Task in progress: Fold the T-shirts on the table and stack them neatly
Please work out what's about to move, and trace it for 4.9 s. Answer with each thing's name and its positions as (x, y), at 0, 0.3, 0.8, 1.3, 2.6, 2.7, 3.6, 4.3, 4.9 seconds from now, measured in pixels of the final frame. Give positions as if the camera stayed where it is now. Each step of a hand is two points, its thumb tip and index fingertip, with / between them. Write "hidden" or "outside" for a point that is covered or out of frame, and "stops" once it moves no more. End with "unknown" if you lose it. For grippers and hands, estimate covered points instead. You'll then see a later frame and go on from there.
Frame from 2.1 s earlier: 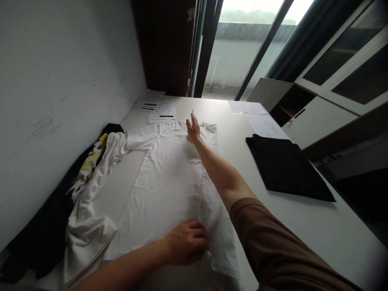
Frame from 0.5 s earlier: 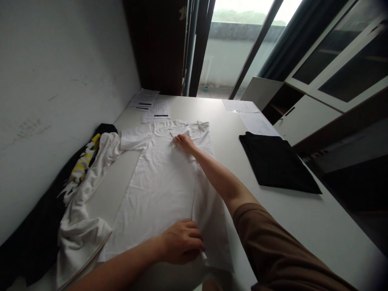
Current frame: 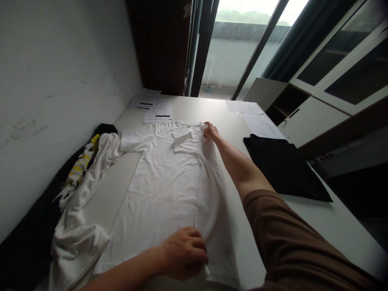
left hand: (200, 270)/(206, 267) (205, 268)/(206, 264) (209, 268)/(207, 262) (204, 266)/(201, 260) (202, 261)/(202, 258) (202, 261)/(202, 257) (206, 252)/(208, 254) (235, 262)/(243, 235) (235, 256)/(243, 233)

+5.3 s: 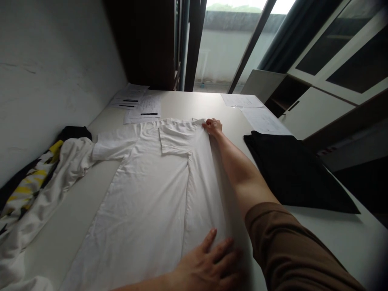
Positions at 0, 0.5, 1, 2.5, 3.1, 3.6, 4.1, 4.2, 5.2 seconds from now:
white short-sleeved T-shirt: (158, 192) (158, 193) (157, 194) (157, 205) (157, 204) (160, 202) (177, 204) (179, 204) (185, 215)
left hand: outside/(245, 274) (228, 282)/(238, 257) outside/(240, 257) (133, 173)/(136, 169) (115, 142)/(108, 146) (147, 116)/(145, 119) (197, 166)/(198, 158) (183, 177)/(186, 166) outside
right hand: (203, 124)/(205, 125) (204, 130)/(203, 126) (194, 139)/(195, 131) (200, 149)/(198, 142) (200, 149)/(198, 143) (201, 146)/(199, 143) (204, 139)/(204, 132) (201, 141)/(204, 131) (210, 105)/(208, 111)

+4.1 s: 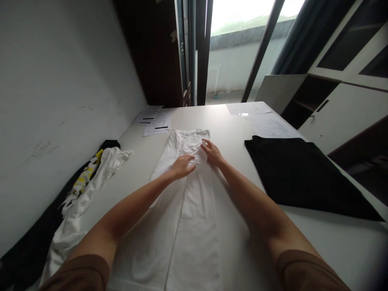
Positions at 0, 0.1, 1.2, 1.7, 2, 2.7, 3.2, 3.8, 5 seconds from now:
white short-sleeved T-shirt: (179, 198) (179, 198) (180, 201) (182, 198) (183, 198) (185, 189) stops
left hand: (194, 166)/(196, 160) (182, 175)/(185, 166) (178, 270)/(173, 271) (182, 283)/(183, 278) (184, 228)/(184, 230) (188, 139)/(191, 135) (185, 130)/(185, 130) (201, 152)/(201, 146) (176, 164)/(178, 158)
right hand: (201, 144)/(203, 139) (199, 146)/(204, 138) (204, 117)/(204, 122) unknown

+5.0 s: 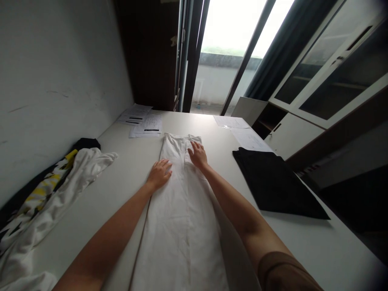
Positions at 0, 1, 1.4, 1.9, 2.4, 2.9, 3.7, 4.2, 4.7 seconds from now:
white short-sleeved T-shirt: (181, 198) (181, 204) (182, 212) (181, 224) (186, 224) (187, 222) (186, 227) stops
left hand: (170, 171)/(173, 165) (172, 190)/(175, 178) (150, 240)/(160, 221) outside outside outside outside outside outside
right hand: (189, 150)/(190, 144) (211, 204)/(204, 191) (225, 288)/(209, 262) outside outside outside outside outside outside

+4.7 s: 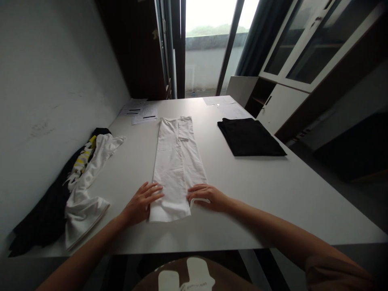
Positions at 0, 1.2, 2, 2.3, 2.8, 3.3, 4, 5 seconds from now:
white short-sleeved T-shirt: (178, 162) (186, 184) (183, 163) (182, 156) (182, 159) (181, 156) (180, 153) (178, 152)
left hand: (154, 204)/(164, 197) (163, 178)/(174, 181) (164, 137)/(172, 137) (164, 128)/(171, 128) (164, 131)/(167, 132) (162, 128)/(163, 130) (181, 140)/(179, 134) (167, 137)/(163, 132)
right hand: (196, 204)/(188, 201) (209, 175)/(207, 180) (193, 134)/(194, 138) (190, 127)/(192, 131) (187, 129)/(189, 130) (186, 128)/(187, 129) (180, 138)/(180, 133) (186, 138)/(189, 133)

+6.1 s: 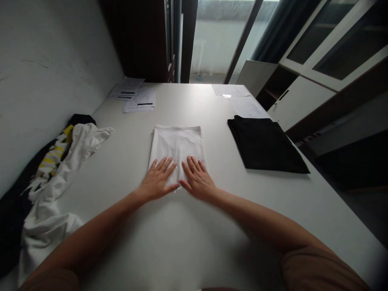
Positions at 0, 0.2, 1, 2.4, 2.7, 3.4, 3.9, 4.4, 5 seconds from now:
white short-sleeved T-shirt: (178, 155) (178, 156) (177, 157) (180, 156) (179, 158) (179, 178) stops
left hand: (177, 184)/(177, 164) (176, 185)/(176, 164) (178, 198)/(192, 195) (187, 165)/(191, 162) (174, 155)/(173, 144) (173, 155)/(170, 161) (170, 153)/(168, 143) stops
right hand: (180, 181)/(183, 162) (183, 185)/(185, 164) (198, 167)/(196, 154) (185, 146)/(182, 137) (186, 144)/(186, 135) (187, 153)/(185, 151) (179, 151)/(181, 140) (179, 151)/(178, 140) (176, 152)/(173, 142)

